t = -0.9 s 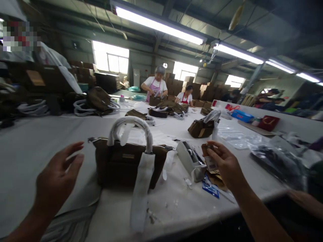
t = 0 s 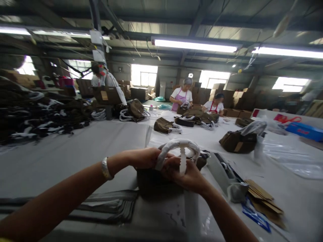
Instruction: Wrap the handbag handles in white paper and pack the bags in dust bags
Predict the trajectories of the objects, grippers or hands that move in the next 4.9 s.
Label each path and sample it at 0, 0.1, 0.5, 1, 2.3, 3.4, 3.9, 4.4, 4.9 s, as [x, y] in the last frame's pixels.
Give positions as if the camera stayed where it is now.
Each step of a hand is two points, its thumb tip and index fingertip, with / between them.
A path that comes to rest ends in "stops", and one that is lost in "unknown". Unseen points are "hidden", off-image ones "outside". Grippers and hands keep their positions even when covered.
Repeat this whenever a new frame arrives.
brown hang tag with white label: [205, 175] [200, 175] [178, 177] [175, 179] [171, 175] [156, 178] [160, 178] [163, 178] [161, 180]
left hand: [165, 165]/[176, 165] [162, 163]/[169, 165] [138, 149]/[140, 151] [144, 161]/[147, 153] [137, 156]/[139, 158] [162, 163]/[162, 161] [163, 163]/[166, 162] [160, 166]/[164, 164] [159, 166]/[162, 166]
right hand: [167, 169]/[163, 168] [169, 167]/[167, 165] [172, 167]/[171, 165] [171, 166]/[168, 163] [171, 164]/[169, 163] [163, 163]/[159, 162] [167, 165]/[163, 163] [169, 164]/[166, 164] [167, 165]/[165, 165]

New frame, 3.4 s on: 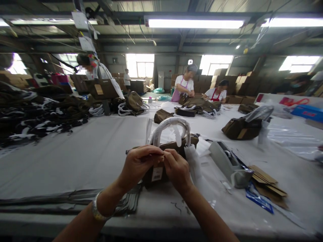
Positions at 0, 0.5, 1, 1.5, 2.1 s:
olive handbag with wrapped handles: [166, 163] [162, 161] [161, 161] [160, 160] [157, 161]
brown hang tag with white label: [157, 172] [161, 172] [165, 172] [163, 174] [164, 174]
right hand: [164, 156]/[160, 156] [169, 158]/[164, 156] [170, 157]/[168, 157] [169, 158]/[167, 158] [168, 159]/[166, 159]

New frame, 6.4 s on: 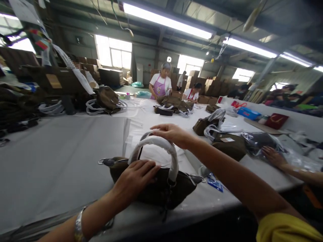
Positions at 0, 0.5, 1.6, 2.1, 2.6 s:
olive handbag with wrapped handles: [152, 183] [155, 191] [149, 190] [150, 185] [148, 186]
left hand: [153, 176]/[160, 166] [164, 200]/[161, 192] [157, 176]/[155, 184] unknown
right hand: [152, 134]/[150, 131] [180, 181]/[177, 182] [170, 156]/[170, 158] [170, 156]/[170, 158] [168, 156]/[167, 156]

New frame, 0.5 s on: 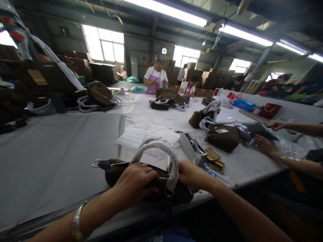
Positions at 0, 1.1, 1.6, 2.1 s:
olive handbag with wrapped handles: [149, 183] [142, 182] [144, 178] [141, 179]
left hand: [157, 191]/[154, 183] [149, 169]/[148, 176] unknown
right hand: [173, 172]/[170, 173] [163, 149]/[163, 151] [163, 149]/[163, 151] [161, 149]/[160, 149]

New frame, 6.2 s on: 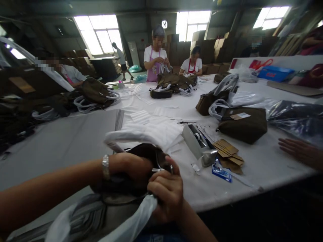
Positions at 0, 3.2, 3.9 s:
olive handbag with wrapped handles: [134, 185] [144, 182] [144, 182]
large sheet of white paper: [63, 141] outside outside
left hand: [158, 171]/[156, 175] [68, 183]/[79, 175] [63, 192]/[71, 176]
right hand: [150, 208]/[148, 194] [80, 241]/[84, 221] [81, 184]/[89, 176]

